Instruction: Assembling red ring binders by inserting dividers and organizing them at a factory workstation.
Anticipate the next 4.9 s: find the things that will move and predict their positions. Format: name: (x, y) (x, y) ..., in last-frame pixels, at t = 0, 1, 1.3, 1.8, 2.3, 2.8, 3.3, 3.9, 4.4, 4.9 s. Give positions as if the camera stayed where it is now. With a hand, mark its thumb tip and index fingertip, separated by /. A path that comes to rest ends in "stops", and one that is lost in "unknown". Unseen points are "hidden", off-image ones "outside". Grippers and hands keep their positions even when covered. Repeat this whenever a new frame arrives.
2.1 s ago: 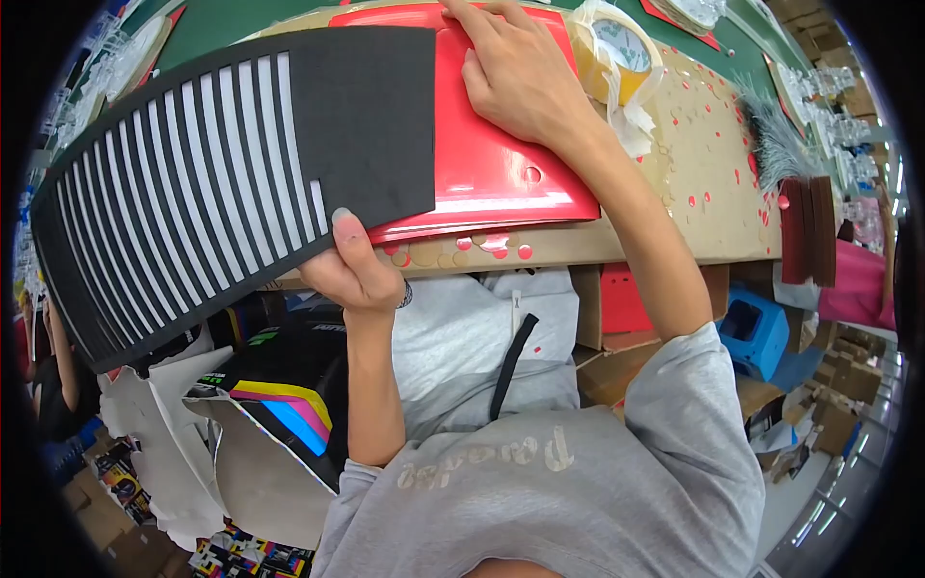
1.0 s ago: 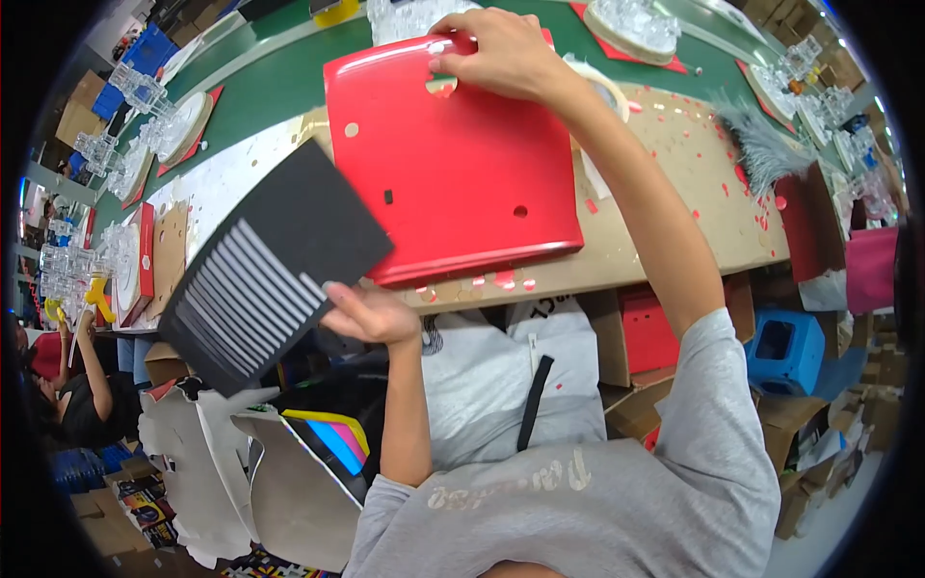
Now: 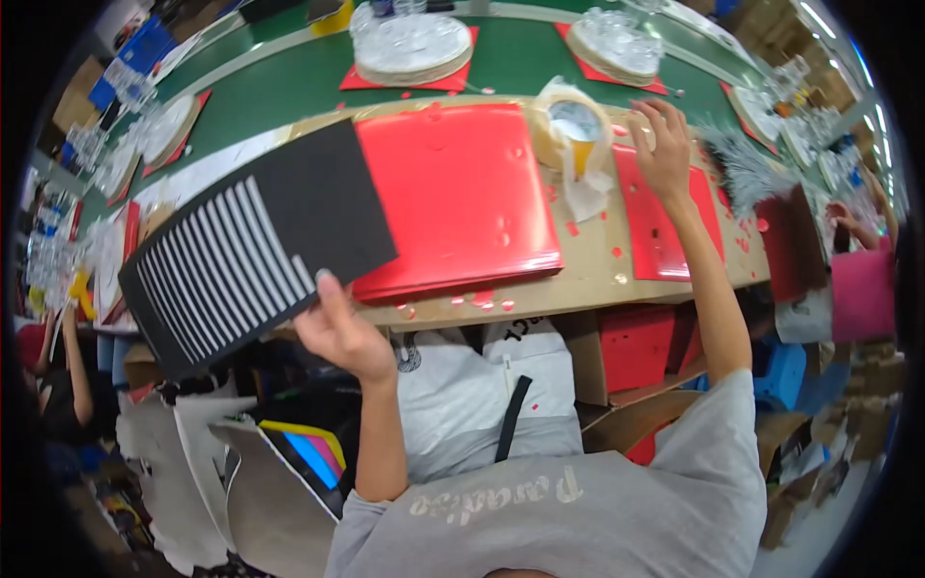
black slotted foam sheet: (249, 246) (262, 274) (245, 266) (264, 258) (266, 262) (265, 262) (259, 248) (247, 272) (260, 270) (262, 271)
small black foam piece: hidden hidden (379, 201) (383, 205) (374, 217) (372, 246) (358, 285) (391, 231) (382, 224) (381, 220)
left hand: (320, 283)/(307, 259) (383, 300)/(371, 278) (335, 303)/(320, 282) (321, 286)/(317, 270) (308, 293)/(288, 265) (290, 293)/(293, 258) (279, 288)/(301, 264) (282, 303)/(290, 281) (298, 295)/(308, 287) (302, 296)/(312, 289)
right hand: (625, 132)/(628, 110) (385, 256)/(374, 243) (400, 197)/(392, 187) (400, 197)/(395, 190) (390, 218)/(382, 207) (384, 239)/(366, 233) (371, 281)/(361, 267) (402, 216)/(409, 205) (388, 212)/(388, 199) (410, 158)/(417, 151)

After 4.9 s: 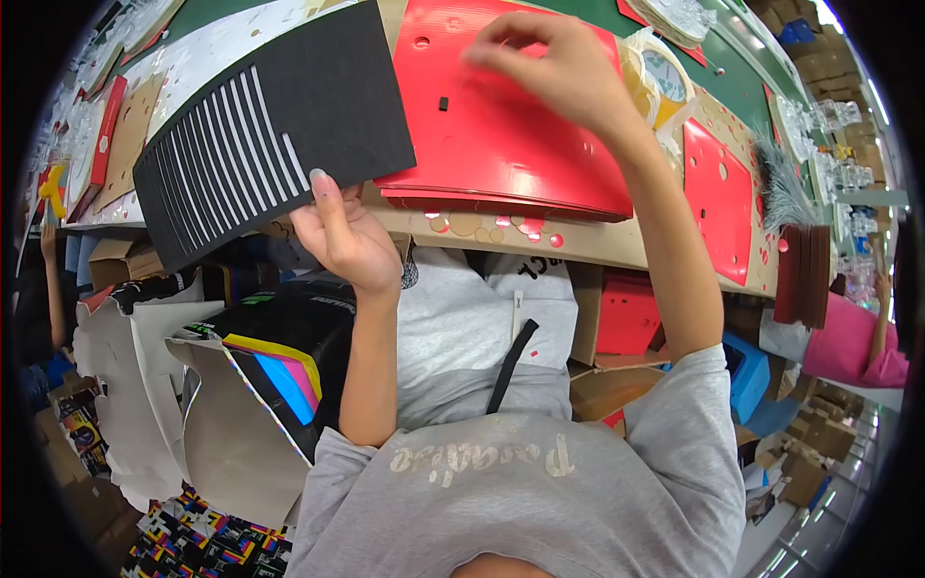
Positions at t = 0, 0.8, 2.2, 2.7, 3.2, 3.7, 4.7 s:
black slotted foam sheet: (263, 142) (267, 138) (271, 136) (269, 137) (265, 131) (241, 141) (297, 137)
red punched cover sheet: (503, 108) (503, 108) (503, 108) (517, 81) (586, 76) (749, 174) (724, 200)
small black foam piece: (444, 104) (444, 104) (444, 104) (439, 96) (482, 98) hidden hidden
left hand: (310, 181)/(324, 174) (313, 186)/(307, 154) (316, 187)/(304, 152) (321, 185)/(316, 155) (298, 183)/(302, 153) (260, 193)/(280, 169) (426, 198)/(377, 129)
right hand: (492, 46)/(498, 43) (530, 28)/(527, 5) (557, 31)/(548, 9) outside outside (757, 99)/(755, 105) (438, 145)/(430, 94)

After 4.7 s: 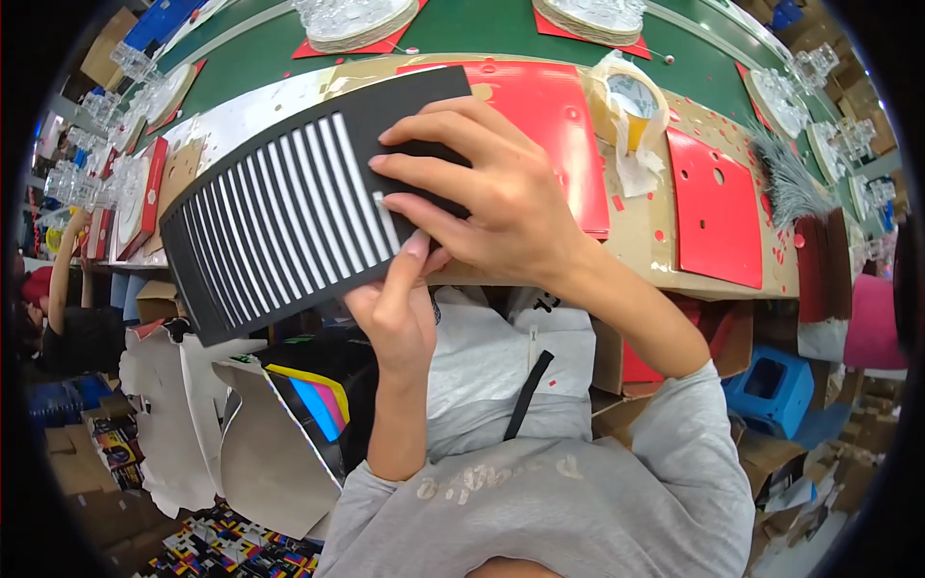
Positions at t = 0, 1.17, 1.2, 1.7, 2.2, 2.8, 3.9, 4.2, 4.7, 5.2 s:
black slotted foam sheet: (311, 202) (279, 228) (265, 228) (322, 281) (315, 269) (318, 259) (352, 274) (341, 273) (339, 272) (327, 284)
red punched cover sheet: (535, 123) (535, 123) (535, 123) (535, 123) (535, 123) (535, 123) (535, 123) (535, 123) (535, 123) (499, 134)
small black foam piece: hidden (407, 157) (420, 128) (428, 163) (434, 174) (433, 171) hidden hidden hidden (428, 165)
left hand: (412, 243)/(371, 192) (401, 247)/(360, 208) (375, 251)/(340, 214) (370, 323)/(341, 274) (355, 311)/(344, 262) (354, 298)/(341, 252) (415, 235)/(434, 199) (406, 229)/(432, 200) (399, 230)/(433, 198) (385, 236)/(427, 196)
right hand: (411, 201)/(392, 165) (436, 165)/(429, 142) (444, 140)/(439, 115) (441, 163)/(442, 157) (445, 179)/(446, 173) (521, 109)/(498, 91) (504, 88)/(492, 70) (512, 94)/(494, 85) (515, 87)/(507, 63) (493, 45)/(507, 24)

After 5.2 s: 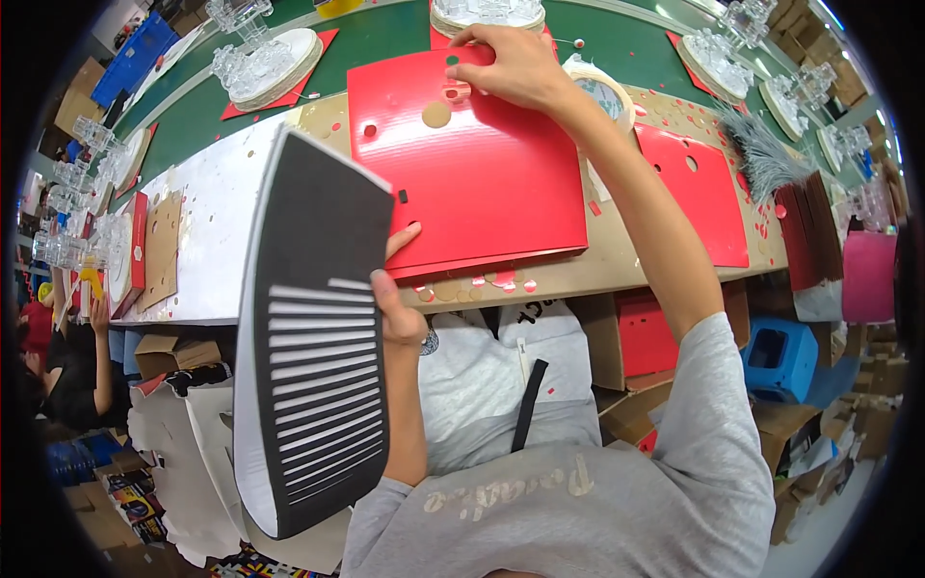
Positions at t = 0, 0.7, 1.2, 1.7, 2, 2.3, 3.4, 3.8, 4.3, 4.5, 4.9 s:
black slotted foam sheet: (321, 325) (283, 282) (342, 226) (309, 262) (290, 292) (284, 308) (305, 284) (271, 275) (285, 205) (285, 203) (279, 217)
red punched cover sheet: (465, 162) (709, 181) (694, 195) stops
small black foam piece: hidden hidden hidden hidden (404, 221) (400, 230) (411, 196) (413, 189) (417, 180) (417, 175) (405, 186)
left hand: (370, 272)/(406, 227) (356, 301)/(357, 256) (401, 297)/(403, 253) (440, 303)/(398, 241) (437, 310)/(394, 248) (438, 309)/(390, 253) (331, 299)/(331, 259) (300, 290)/(301, 244) (292, 218)/(324, 255) (296, 102)/(290, 108) (327, 128)/(321, 143)
right hand: (451, 69)/(463, 45) (697, 102)/(704, 123) (678, 116)/(683, 107) (445, 232)/(435, 209) (435, 228)/(420, 210) (432, 229)/(417, 216) (427, 178)/(425, 165) (421, 191)/(424, 185) (429, 185)/(431, 180) (427, 180)/(429, 171) (420, 187)/(421, 178)

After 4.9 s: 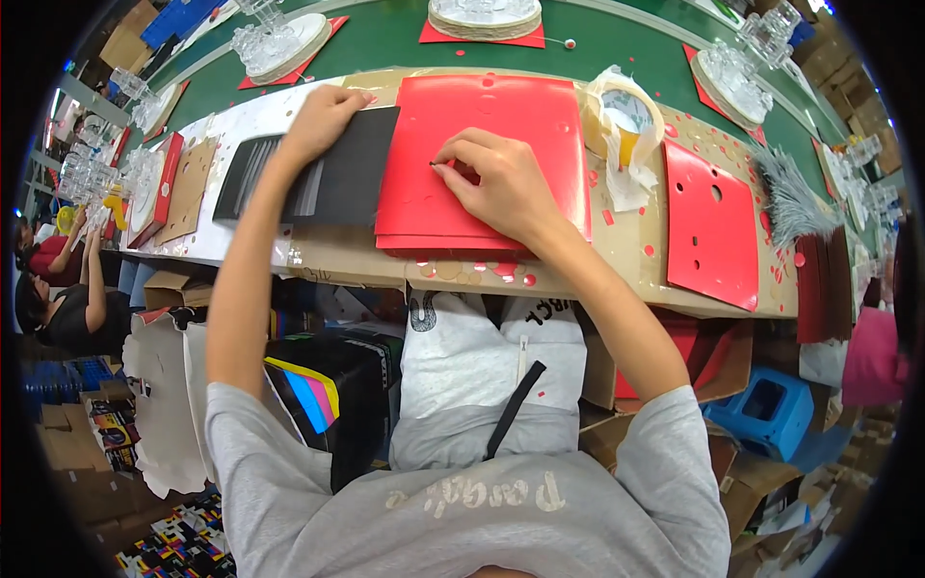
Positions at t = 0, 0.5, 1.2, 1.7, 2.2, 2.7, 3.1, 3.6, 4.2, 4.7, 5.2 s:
black slotted foam sheet: (311, 173) (314, 280) (317, 279) (322, 272) (317, 278) (315, 281) (310, 278) (311, 273) (306, 275) (340, 330) (359, 302)
red punched cover sheet: (486, 156) (486, 156) (486, 156) (486, 156) (486, 156) (486, 156) (486, 156) (495, 162) (490, 135) (599, 152) (695, 218)
small black foam piece: (434, 163) (436, 163) (427, 170) (431, 171) (431, 171) (431, 171) (431, 171) (431, 171) (419, 167) (528, 164) (675, 231)
left hand: (372, 98)/(364, 112) (409, 246)/(429, 206) (427, 243)/(431, 205) (427, 245)/(434, 202) (419, 242)/(432, 199) (414, 241)/(431, 201) (413, 242)/(431, 198) (420, 242)/(428, 200) (418, 236)/(422, 197) (381, 284)/(375, 237) (420, 217)/(392, 238)
right hand: (448, 168)/(450, 159) (446, 165)/(449, 158) (448, 177)/(443, 169) (518, 115)/(503, 98) (512, 96)/(512, 82) (522, 90)/(502, 82) (517, 89)/(493, 86) (509, 77)/(501, 75) (488, 53)/(486, 24) outside (715, 149)/(715, 150)

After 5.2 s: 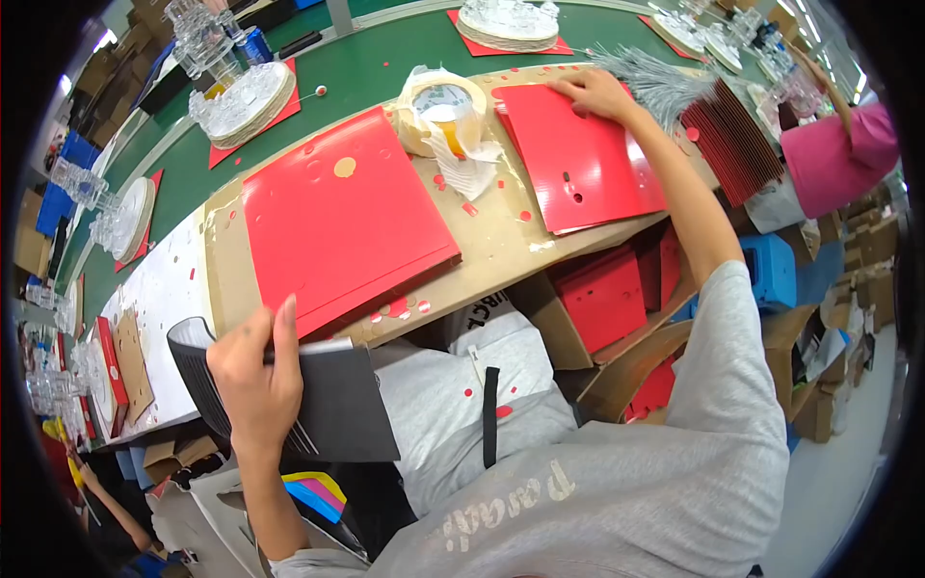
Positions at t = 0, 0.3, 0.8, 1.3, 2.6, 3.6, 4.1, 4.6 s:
black slotted foam sheet: (289, 397) (294, 354) (315, 334) (313, 345) (288, 411) (285, 396) (276, 384) (289, 377)
red punched cover sheet: (578, 156) (601, 160) (591, 153) stops
small black foam piece: (567, 178) (596, 176) (583, 176) stops
left hand: (295, 304)/(283, 333) (298, 240)/(296, 266) (288, 216)/(290, 265) (302, 221)/(294, 272) (337, 331)/(311, 289) (333, 317)/(313, 281) (332, 311)/(315, 279) (330, 305)/(311, 276)
right hand: (567, 83)/(569, 83) (552, 94)/(548, 77) (349, 279)/(325, 226) (367, 304)/(349, 290) (319, 225)/(314, 221) (310, 246)/(309, 239) (367, 149)/(335, 151) (353, 141)/(334, 141)

